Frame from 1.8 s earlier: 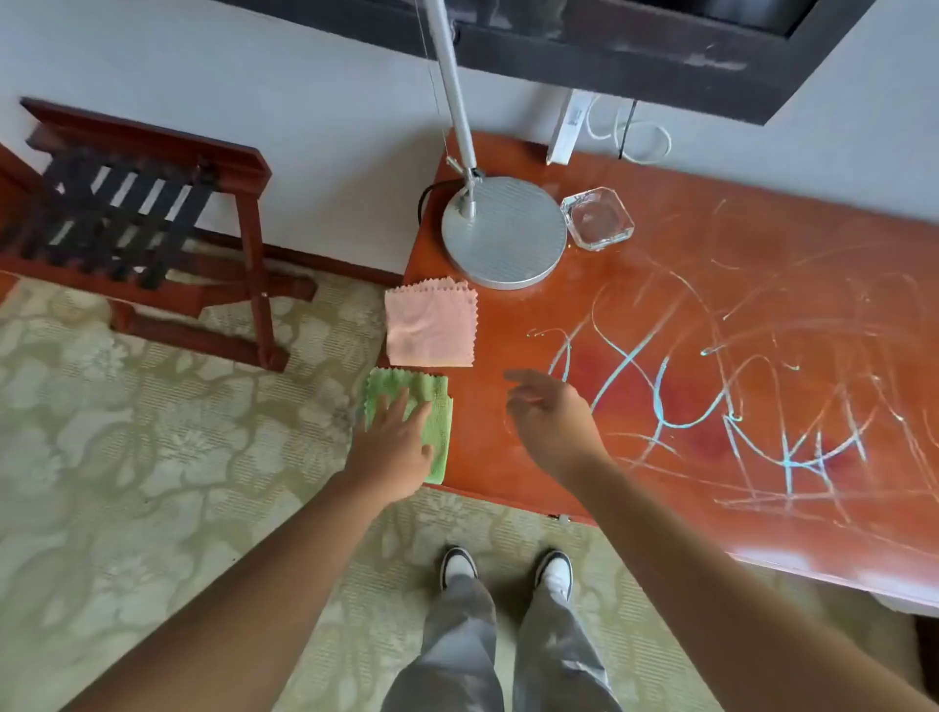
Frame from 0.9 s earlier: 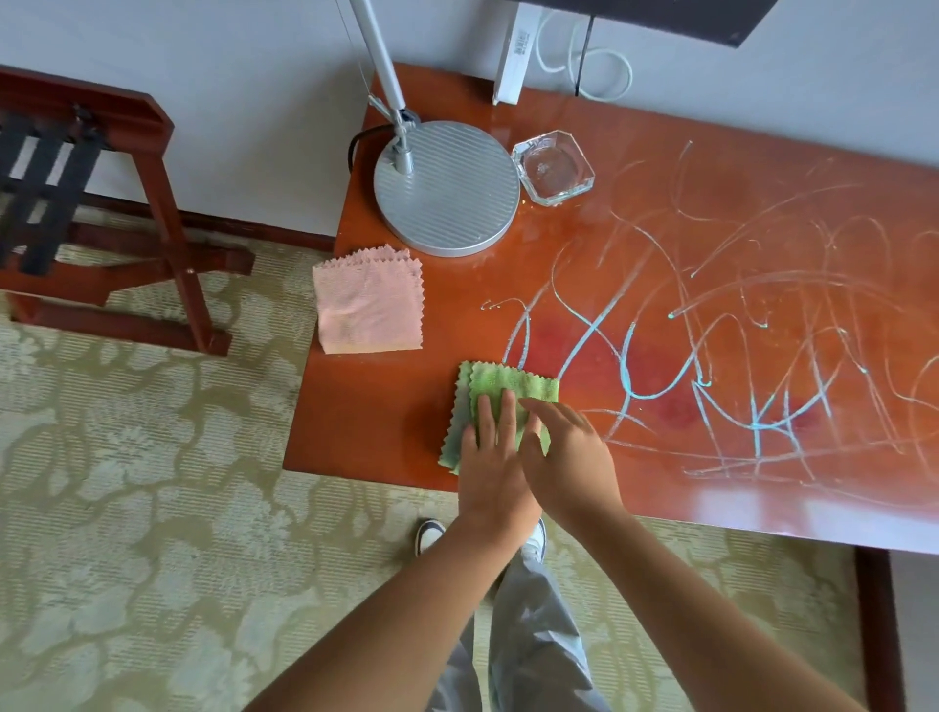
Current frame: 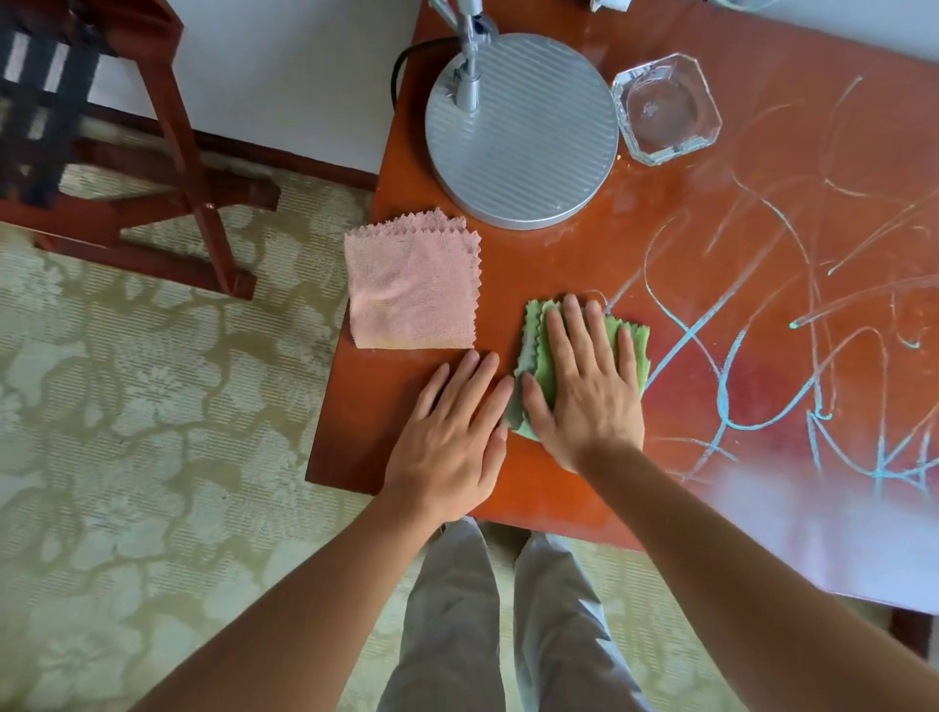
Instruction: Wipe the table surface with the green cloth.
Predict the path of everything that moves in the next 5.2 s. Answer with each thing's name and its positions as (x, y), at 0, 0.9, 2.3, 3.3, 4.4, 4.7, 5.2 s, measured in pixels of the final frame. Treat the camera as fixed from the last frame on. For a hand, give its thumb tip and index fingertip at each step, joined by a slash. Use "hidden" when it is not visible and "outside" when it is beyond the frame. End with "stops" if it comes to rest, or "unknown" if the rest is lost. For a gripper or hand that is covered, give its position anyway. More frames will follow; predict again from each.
green cloth: (578, 373) (573, 452) (625, 255) (603, 350) (676, 412) (691, 303) (661, 481)
left hand: (499, 421)/(499, 374) (496, 416)/(499, 371) (497, 422)/(499, 377) (497, 426)/(495, 382) (591, 408)/(582, 359) stops
right hand: (527, 374)/(561, 310) (525, 450)/(550, 383) (579, 240)/(623, 193) (558, 338)/(592, 280) (629, 399)/(660, 343) (647, 288)/(681, 236) (609, 471)/(646, 411)

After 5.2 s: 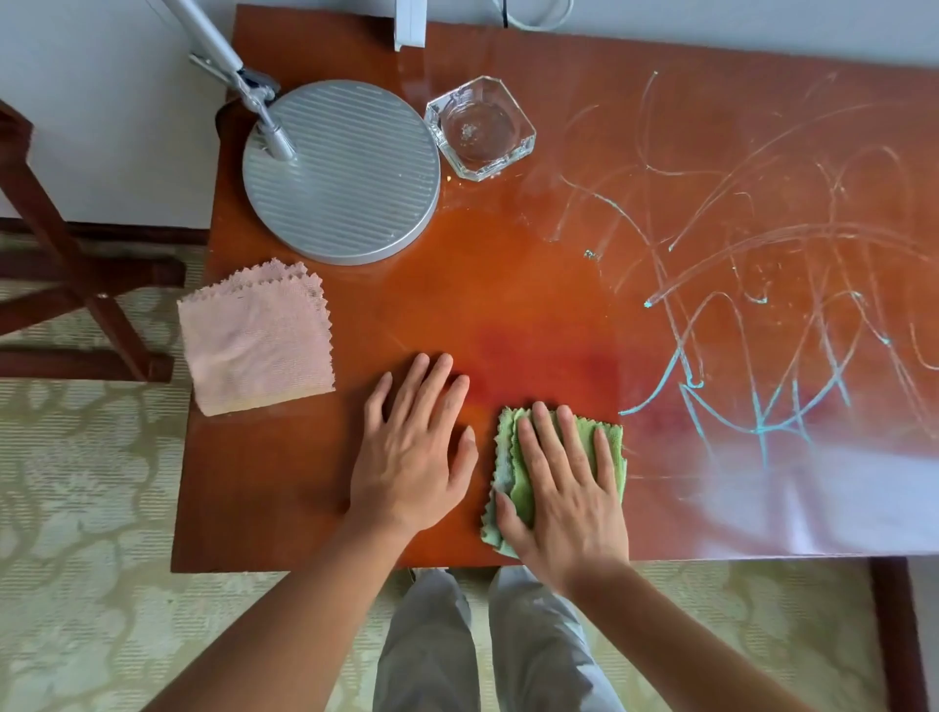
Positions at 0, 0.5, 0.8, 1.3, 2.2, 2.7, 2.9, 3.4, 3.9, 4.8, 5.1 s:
green cloth: (553, 484) (541, 325) (505, 327) (486, 275) (584, 324) (595, 204) (593, 161) (589, 187) (570, 87) (624, 100) (628, 195)
left hand: (466, 424)/(456, 376) (466, 425)/(455, 376) (464, 423)/(452, 383) (462, 426)/(450, 379) (492, 385)/(473, 357) (527, 254)/(511, 220) stops
right hand: (501, 486)/(529, 416) (492, 321)/(514, 266) (457, 330)/(458, 274) (437, 273)/(444, 219) (541, 319)/(558, 265) (556, 194)/(571, 148) (554, 150)/(568, 107) (550, 177)/(556, 131) (535, 78)/(538, 37) (591, 86)/(599, 49) (590, 190)/(591, 147)

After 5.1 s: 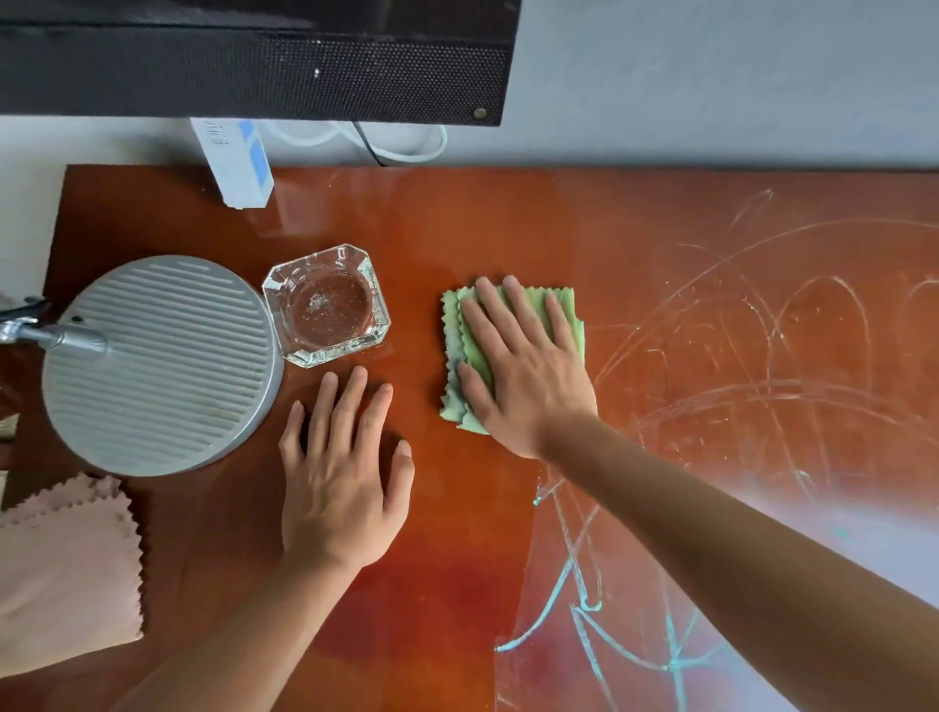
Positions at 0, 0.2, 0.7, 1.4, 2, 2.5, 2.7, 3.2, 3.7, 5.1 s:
green cloth: (514, 360) (518, 268) (521, 381) (529, 278) (525, 521) (517, 448) (510, 597) (509, 711) (500, 643) outside
left hand: (395, 438)/(376, 386) (393, 438)/(374, 386) (394, 439)/(375, 384) (395, 437)/(376, 383) (400, 441)/(381, 384) (397, 444)/(383, 386) (381, 533)/(382, 472) (403, 634)/(399, 556) (400, 640)/(396, 559) (498, 607)/(500, 545)
right hand: (462, 362)/(473, 300) (467, 266)/(484, 209) (468, 383)/(488, 317) (477, 273)/(501, 215) (469, 523)/(488, 446) (460, 446)/(491, 374) (453, 592)/(484, 512) (449, 704)/(479, 614) (442, 637)/(480, 554) outside/(580, 626)

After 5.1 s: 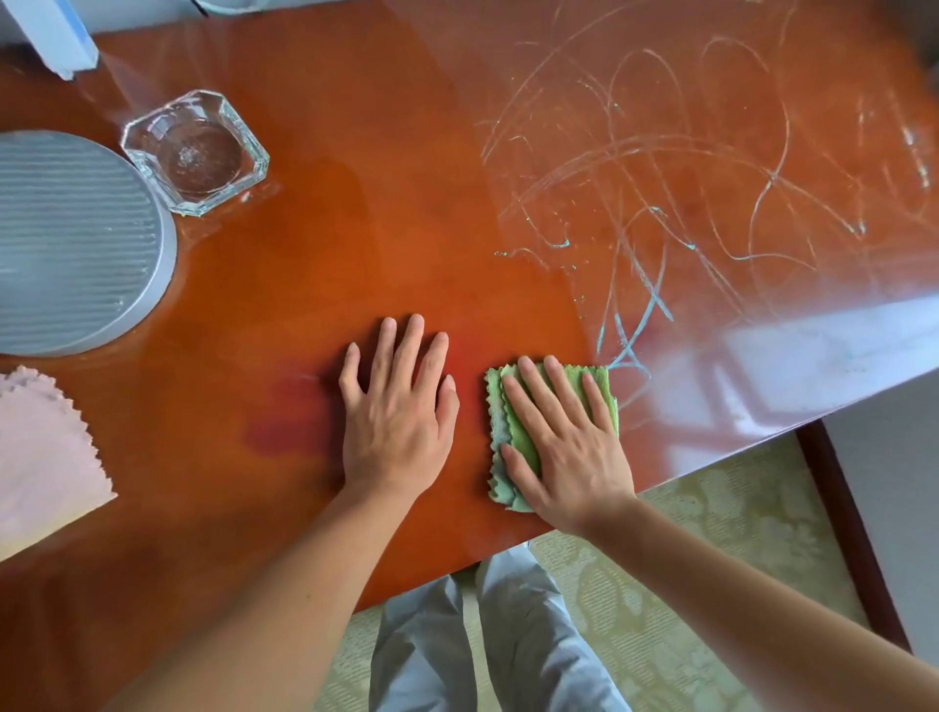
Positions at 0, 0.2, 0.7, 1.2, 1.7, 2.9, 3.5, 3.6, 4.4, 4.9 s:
green cloth: (553, 437) (542, 391) (513, 275) (522, 266) (493, 198) (487, 151) (415, 31) (417, 31) (537, 156) (527, 44)
left hand: (442, 374)/(433, 333) (452, 381)/(433, 334) (457, 385)/(433, 333) (435, 246)/(413, 209) stops
right hand: (509, 441)/(515, 373) (495, 396)/(503, 332) (470, 278)/(475, 220) (480, 275)/(477, 217) (450, 204)/(445, 151) (445, 158)/(436, 108) (369, 20)/outside (373, 24)/outside (497, 158)/(493, 107) (489, 43)/outside

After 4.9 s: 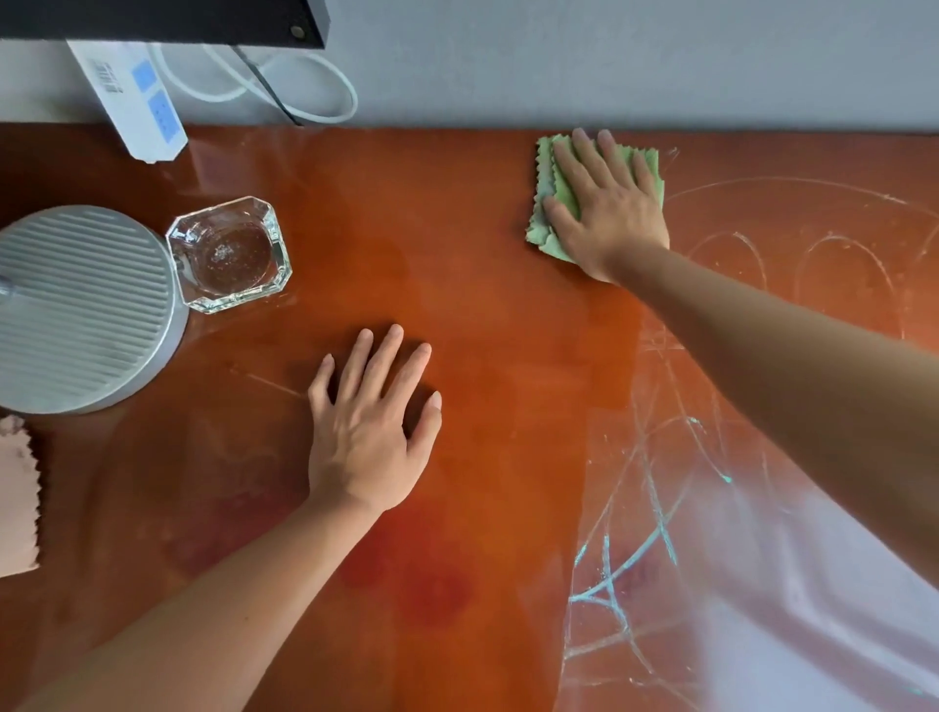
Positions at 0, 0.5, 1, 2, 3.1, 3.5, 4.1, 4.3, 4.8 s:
green cloth: (596, 201) (619, 327) (649, 187) (653, 293) (658, 324) (636, 338) (623, 365) (618, 444) (640, 353)
left hand: (428, 392)/(415, 345) (492, 371)/(491, 324) (537, 361)/(530, 314) (537, 359)/(529, 313) (535, 360)/(526, 314) (537, 360)/(528, 314) (540, 361)/(529, 316) (536, 360)/(529, 315) (512, 483)/(505, 424)
right hand: (551, 196)/(567, 143) (571, 320)/(587, 260) (606, 178)/(624, 129) (604, 285)/(616, 232) (609, 315)/(626, 259) (582, 333)/(599, 277) (572, 358)/(593, 298) (566, 438)/(590, 374) (595, 343)/(610, 285)

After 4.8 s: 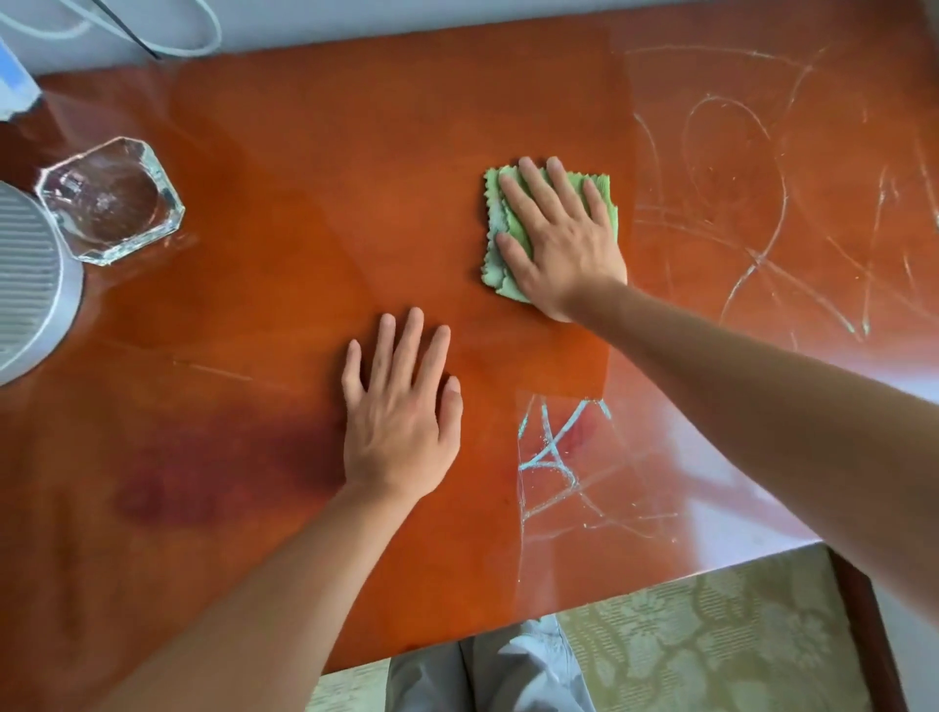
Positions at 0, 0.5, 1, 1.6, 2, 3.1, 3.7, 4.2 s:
green cloth: (550, 235) (587, 339) (583, 307) (550, 465) (552, 379) (643, 502) (678, 377) (659, 479)
left hand: (449, 376)/(435, 326) (451, 375)/(436, 323) (449, 376)/(433, 324) (451, 377)/(435, 323) (452, 378)/(436, 322) (455, 380)/(434, 324) (549, 373)/(545, 327) (564, 381)/(549, 326)
right hand: (505, 230)/(512, 175) (540, 339)/(555, 276) (536, 305)/(549, 245) (496, 466)/(508, 393) (504, 378)/(520, 313) (592, 495)/(613, 425) (631, 372)/(645, 309) (608, 481)/(615, 411)

